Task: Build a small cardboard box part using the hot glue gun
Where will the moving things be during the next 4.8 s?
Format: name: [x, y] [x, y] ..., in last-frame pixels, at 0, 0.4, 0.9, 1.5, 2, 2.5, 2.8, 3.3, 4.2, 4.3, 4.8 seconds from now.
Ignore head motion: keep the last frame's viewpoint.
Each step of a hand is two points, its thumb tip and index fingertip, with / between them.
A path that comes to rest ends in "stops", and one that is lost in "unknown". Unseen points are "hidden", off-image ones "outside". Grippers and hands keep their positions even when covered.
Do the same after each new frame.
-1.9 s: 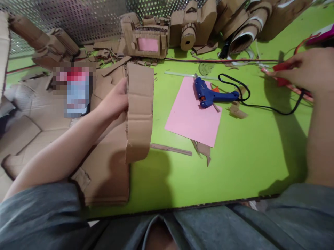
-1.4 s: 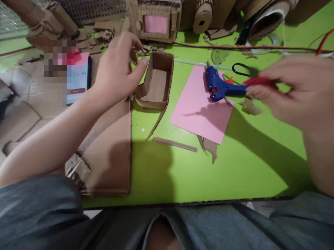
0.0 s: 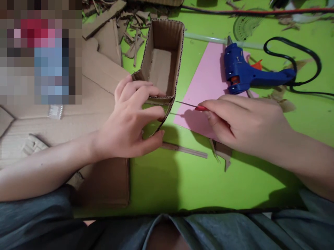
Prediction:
cardboard box part: [160, 62] [161, 62] [161, 62] [161, 61] [161, 61] [159, 62] [160, 62] [168, 61] [166, 61] [172, 62] [180, 63]
red utility knife: [201, 108] [201, 108] [201, 109] [200, 110] [197, 113] [196, 113] [196, 114] [196, 113] [192, 111] [195, 112] [195, 118]
left hand: [158, 129]/[158, 123] [159, 129]/[159, 125] [161, 129]/[158, 125] [161, 128]/[159, 123] [158, 128]/[157, 121] [156, 118]/[156, 121] [156, 121]/[154, 130] [156, 119]/[157, 125] stops
right hand: [208, 109]/[199, 112] [210, 109]/[198, 115] [210, 111]/[202, 119] [210, 113]/[204, 122] [216, 122]/[204, 125] [209, 121]/[199, 123] [211, 120]/[200, 124] [206, 118]/[200, 123] [207, 122]/[197, 125] [208, 123]/[200, 124] [207, 128]/[190, 120]

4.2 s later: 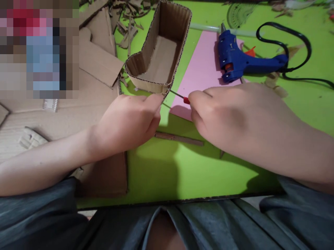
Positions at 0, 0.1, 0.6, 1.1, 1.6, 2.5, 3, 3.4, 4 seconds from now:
cardboard box part: [160, 50] [166, 51] [174, 52] [174, 52] [174, 52] [175, 51] [174, 51] [174, 46] [174, 47]
red utility knife: [187, 101] [190, 101] [190, 107] [181, 102] [176, 101] [171, 105] [174, 109] [176, 105] [183, 106]
small rectangular cardboard offcut: hidden hidden hidden hidden hidden hidden [161, 101] [151, 105] [151, 106]
left hand: [151, 109]/[153, 114] [152, 109]/[153, 116] [151, 111]/[153, 116] [151, 111]/[154, 114] [152, 111]/[154, 116] [152, 110]/[152, 114] [149, 106]/[146, 114] [145, 99]/[138, 102] [143, 99]/[137, 101]
right hand: [202, 111]/[193, 114] [203, 111]/[195, 114] [201, 115]/[185, 110] [204, 117]/[186, 110] [204, 115]/[178, 99] [181, 120]/[171, 101] [184, 114]/[179, 109] [180, 107]/[180, 106] [186, 107]/[186, 107]

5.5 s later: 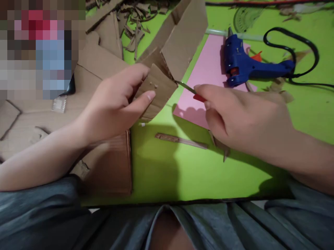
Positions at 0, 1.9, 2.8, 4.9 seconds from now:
cardboard box part: hidden [178, 56] [181, 55] [151, 43]
red utility knife: [198, 97] hidden [227, 107] hidden
small rectangular cardboard offcut: hidden [165, 106] [166, 108] [159, 92]
right hand: [207, 99]/[189, 96] [207, 116]/[195, 97] [206, 107]/[183, 98] [238, 68]/[210, 57]

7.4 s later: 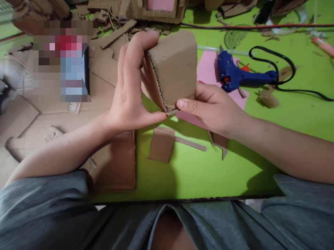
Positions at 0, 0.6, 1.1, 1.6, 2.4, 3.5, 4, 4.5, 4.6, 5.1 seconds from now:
cardboard box part: [170, 72] [161, 60] [165, 55] [173, 80] [164, 81] [166, 90] [171, 85] [177, 89] [177, 89] [156, 81]
left hand: [172, 122]/[152, 40] [166, 136]/[125, 32] [170, 118]/[143, 1] [191, 52]/[173, 49] [181, 80]/[161, 80] [199, 46]/[185, 42] [225, 27]/[186, 68] [228, 26]/[189, 76] [224, 23]/[187, 74] [162, 30]/[152, 50]
right hand: [180, 104]/[150, 90] [185, 102]/[158, 44] [209, 102]/[169, 82] [176, 57]/[191, 70] [184, 105]/[183, 84] [174, 84]/[186, 70] [199, 67]/[191, 81] [202, 65]/[194, 83] [200, 60]/[204, 83] [183, 47]/[158, 35]

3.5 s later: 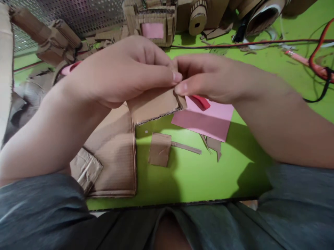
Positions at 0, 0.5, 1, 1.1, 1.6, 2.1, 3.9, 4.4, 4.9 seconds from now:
cardboard box part: [157, 103] [160, 99] [166, 102] [166, 102] [151, 95] [151, 95] [158, 87] stops
blue hot glue gun: [214, 85] [214, 85] [214, 85] [214, 85] [214, 85] [219, 85] [254, 71] [257, 75] [257, 71]
left hand: [179, 71]/[167, 70] [191, 62]/[170, 87] [194, 60]/[173, 92] [191, 58]/[172, 91] [152, 59]/[146, 73] [140, 61]/[143, 70] [148, 48]/[153, 54] [152, 45]/[150, 59] [152, 48]/[150, 59]
right hand: [163, 98]/[171, 88] [178, 87]/[176, 95] [185, 82]/[179, 96] [183, 78]/[187, 96] [167, 72]/[150, 60] [226, 95]/[213, 76] [212, 139]/[182, 86] [226, 100]/[228, 52] [212, 140]/[185, 86]

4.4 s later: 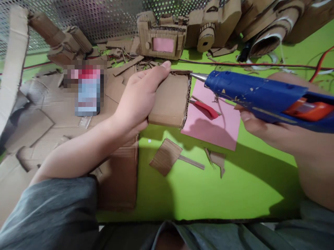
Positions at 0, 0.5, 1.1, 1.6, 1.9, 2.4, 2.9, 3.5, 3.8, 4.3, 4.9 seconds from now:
cardboard box part: [168, 99] [166, 100] [163, 102] [161, 104] [164, 110] [169, 119] [172, 122] [175, 116] [166, 127] [162, 114] [181, 114]
blue hot glue gun: [266, 99] [266, 96] [267, 98] [256, 78] [223, 88] hidden hidden hidden [248, 92] stops
left hand: [166, 61]/[163, 74] [166, 64]/[163, 74] [169, 64]/[166, 72] [156, 69]/[160, 75] [172, 76]/[169, 92] [190, 88]/[175, 108] [191, 91]/[174, 112] [178, 98]/[171, 114] [183, 99]/[169, 125] [160, 77]/[161, 85] [162, 93]/[179, 96]
right hand: [234, 119]/[238, 75] [217, 156]/[193, 100] [230, 134]/[234, 110] [233, 96]/[225, 77] [226, 97]/[227, 84] [187, 96]/[177, 89] [185, 113]/[179, 99] [184, 111]/[182, 100] [177, 119]/[173, 111] [181, 98]/[165, 94] [184, 121]/[174, 81]

